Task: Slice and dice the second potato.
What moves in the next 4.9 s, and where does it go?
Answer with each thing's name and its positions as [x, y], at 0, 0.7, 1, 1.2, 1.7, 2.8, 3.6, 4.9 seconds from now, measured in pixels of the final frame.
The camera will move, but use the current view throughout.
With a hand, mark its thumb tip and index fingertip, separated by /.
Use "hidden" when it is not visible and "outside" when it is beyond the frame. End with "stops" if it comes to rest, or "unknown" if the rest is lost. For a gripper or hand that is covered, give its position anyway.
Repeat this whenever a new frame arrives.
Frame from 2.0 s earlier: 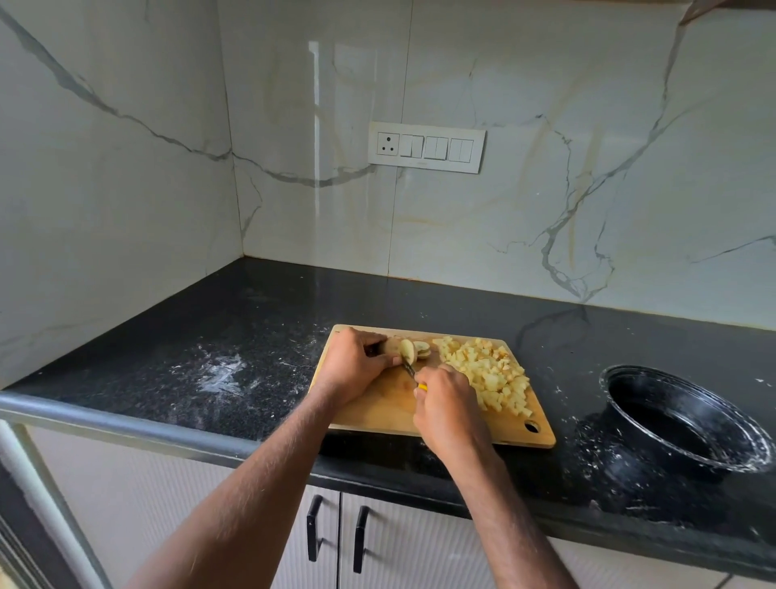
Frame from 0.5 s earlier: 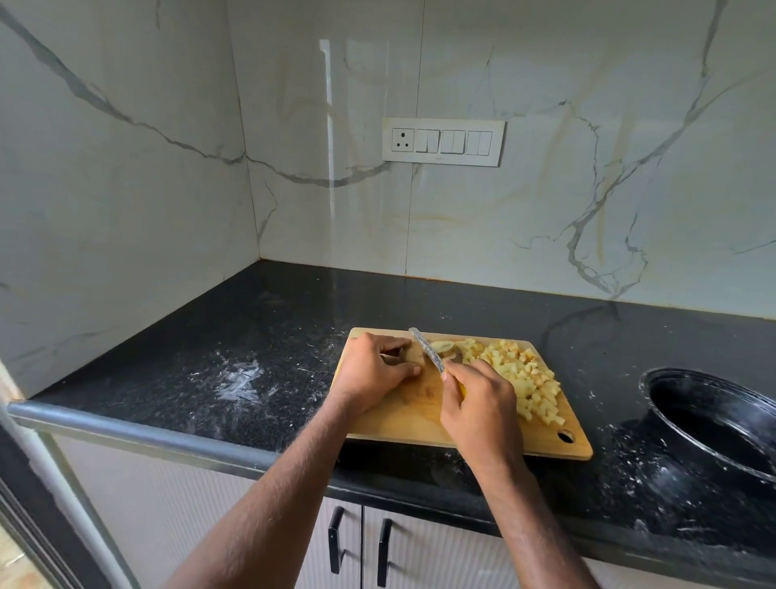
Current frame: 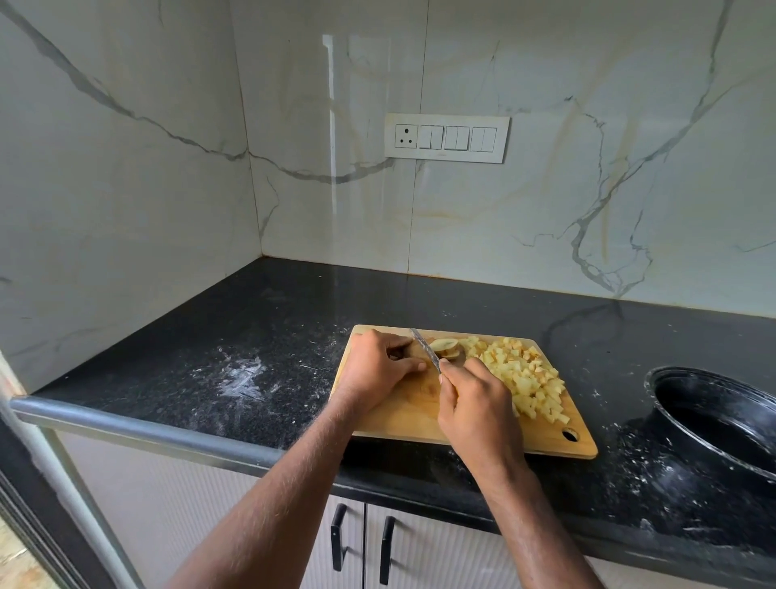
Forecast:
left hand: [424, 365]/[412, 341] [424, 364]/[407, 338] [421, 361]/[406, 340] [421, 361]/[406, 338] [418, 359]/[410, 337] [418, 364]/[409, 336] [419, 364]/[419, 353] [423, 355]/[420, 355]
right hand: [444, 378]/[441, 363] [442, 380]/[438, 370] [443, 361]/[434, 355] [440, 358]/[433, 352] [428, 358]/[422, 349] [454, 369]/[449, 364] [443, 372]/[438, 362] [441, 374]/[440, 368]

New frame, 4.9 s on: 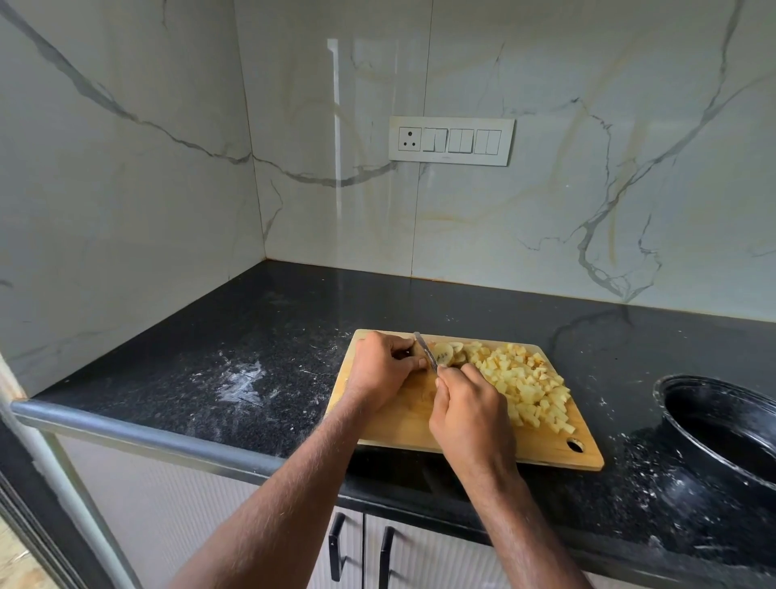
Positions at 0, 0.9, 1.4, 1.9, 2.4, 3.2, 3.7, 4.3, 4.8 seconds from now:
small knife with yellow handle: [434, 363] [435, 359] [433, 356] [425, 352] [421, 355] [450, 374] [454, 369] [443, 360] [455, 351]
potato: [416, 352] [418, 349] [417, 349] [414, 350] [412, 352] [417, 352] [417, 352] [426, 353] [435, 348]
left hand: [425, 362]/[421, 362] [426, 355]/[424, 343] [424, 355]/[425, 346] [419, 355]/[418, 344] [417, 354]/[418, 354] [421, 351]/[420, 353] [427, 364]/[425, 342] [424, 370]/[439, 348] [446, 362]/[431, 358]
right hand: [443, 381]/[441, 374] [442, 378]/[439, 371] [440, 377]/[436, 364] [430, 371]/[428, 352] [431, 370]/[425, 352] [457, 385]/[451, 382] [459, 380]/[459, 375] [444, 361]/[446, 346] [454, 366]/[457, 356]

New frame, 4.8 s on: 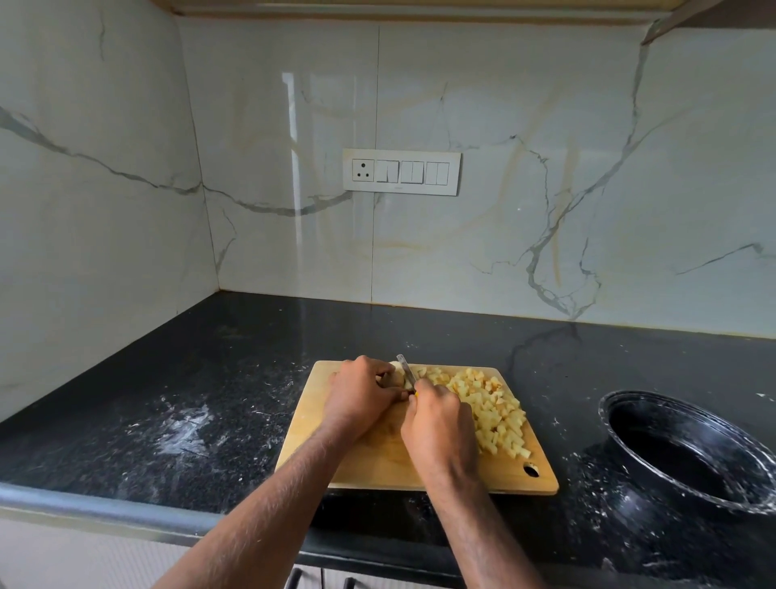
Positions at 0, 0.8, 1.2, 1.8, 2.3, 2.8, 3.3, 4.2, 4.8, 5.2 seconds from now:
small knife with yellow handle: [412, 381] [410, 396] [403, 399] [407, 414] [397, 426] [390, 418] [392, 434] [399, 434] [390, 430] [383, 427]
potato: [393, 379] [374, 392] [376, 409] [373, 415] stops
left hand: [404, 392]/[389, 389] [382, 398]/[374, 398] [372, 401]/[375, 387] [382, 417]/[372, 405] [378, 420]/[372, 405] stops
right hand: [411, 397]/[414, 386] [408, 399]/[415, 387] [403, 405]/[407, 391] [407, 422]/[406, 399] [399, 431]/[397, 409] [397, 423]/[391, 406] [401, 447]/[395, 423] [402, 440]/[400, 420] [399, 434]/[392, 418] [391, 438]/[384, 422]

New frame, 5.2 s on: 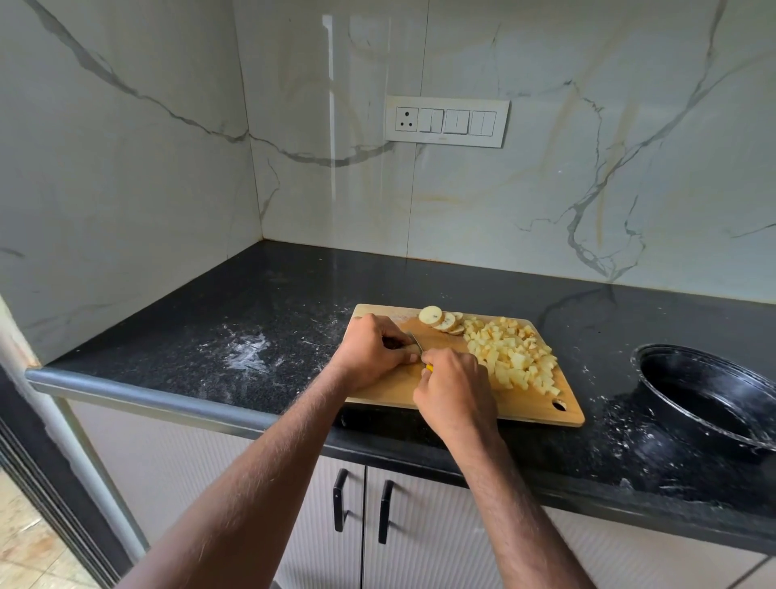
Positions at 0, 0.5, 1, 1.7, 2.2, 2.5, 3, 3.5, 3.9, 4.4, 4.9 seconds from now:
small knife with yellow handle: [423, 358] [445, 391] [439, 372] [418, 353] [435, 379] [455, 387] [433, 367] [428, 366] [418, 358] [443, 392] [430, 371]
right hand: [430, 368]/[424, 354] [450, 398]/[445, 379] [442, 379]/[438, 360] [423, 364]/[420, 349] [442, 388]/[436, 367] [461, 393]/[456, 377] [438, 375]/[434, 357] [433, 373]/[428, 356] [423, 368]/[416, 355] [447, 398]/[442, 381] [431, 375]/[430, 356]

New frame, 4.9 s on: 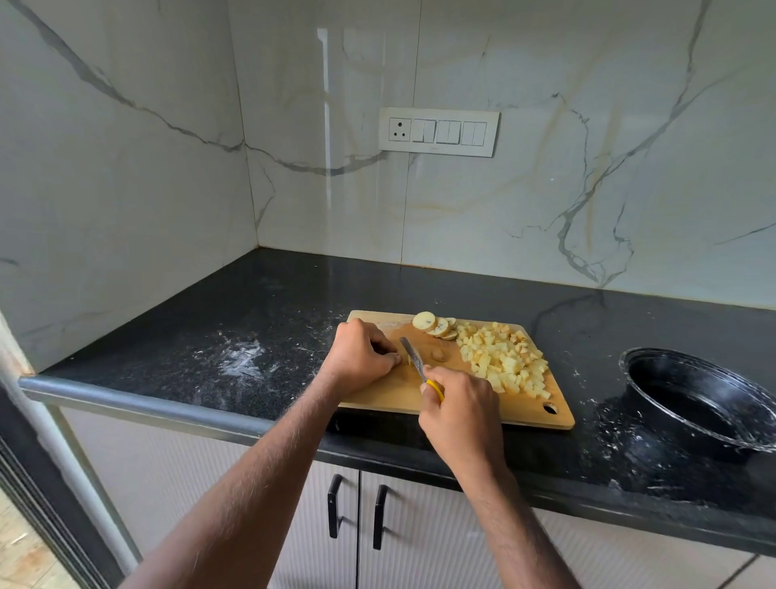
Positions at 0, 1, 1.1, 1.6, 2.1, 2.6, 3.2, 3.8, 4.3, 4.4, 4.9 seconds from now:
small knife with yellow handle: [423, 375] [406, 360] [410, 367] [432, 370] [410, 366] [405, 360] [427, 386] [436, 325] [437, 324] [434, 325] [435, 331]
potato: [396, 355] [394, 353] [396, 353] [401, 354] [396, 354] [394, 353] [408, 356] [412, 356] stops
left hand: [397, 357]/[396, 352] [395, 357]/[395, 352] [398, 357]/[396, 351] [396, 356]/[394, 350] [395, 355]/[395, 353] [392, 355]/[395, 353] [399, 357]/[396, 347] [401, 357]/[408, 342] stops
right hand: [423, 380]/[423, 361] [412, 370]/[405, 365] [412, 374]/[408, 360] [434, 377]/[432, 360] [414, 372]/[414, 354] [409, 366]/[406, 350] [431, 391]/[427, 373] [436, 347]/[440, 325] [437, 343]/[441, 331] [433, 346]/[435, 338] [440, 356]/[435, 350]

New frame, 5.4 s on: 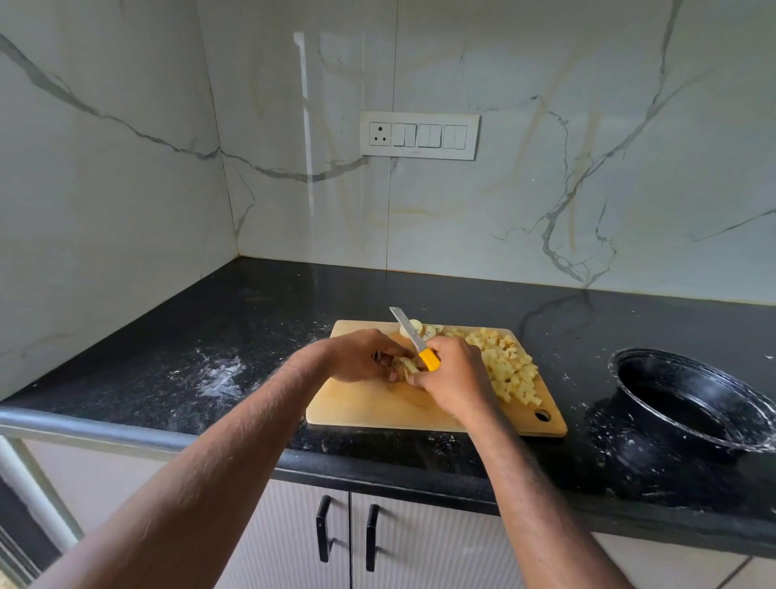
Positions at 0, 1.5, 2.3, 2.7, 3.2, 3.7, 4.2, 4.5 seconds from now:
small knife with yellow handle: [420, 345] [401, 371] [398, 369] [393, 363] [403, 382] [386, 375] [421, 364] [439, 364]
potato: [404, 367] [385, 366] [389, 363] [386, 360] [391, 359] [393, 359] [427, 354] [440, 353]
left hand: [390, 375]/[413, 356] [388, 368]/[379, 371] [388, 370]/[386, 367] [382, 368]/[385, 363] [385, 362]/[384, 366] [350, 341]/[357, 332] [366, 352]/[375, 340] [392, 333]/[402, 318]
right hand: [404, 376]/[420, 364] [406, 383]/[403, 366] [404, 391]/[402, 358] [400, 384]/[394, 365] [412, 405]/[404, 385] [396, 392]/[391, 389] [430, 383]/[427, 369] [446, 382]/[447, 374]

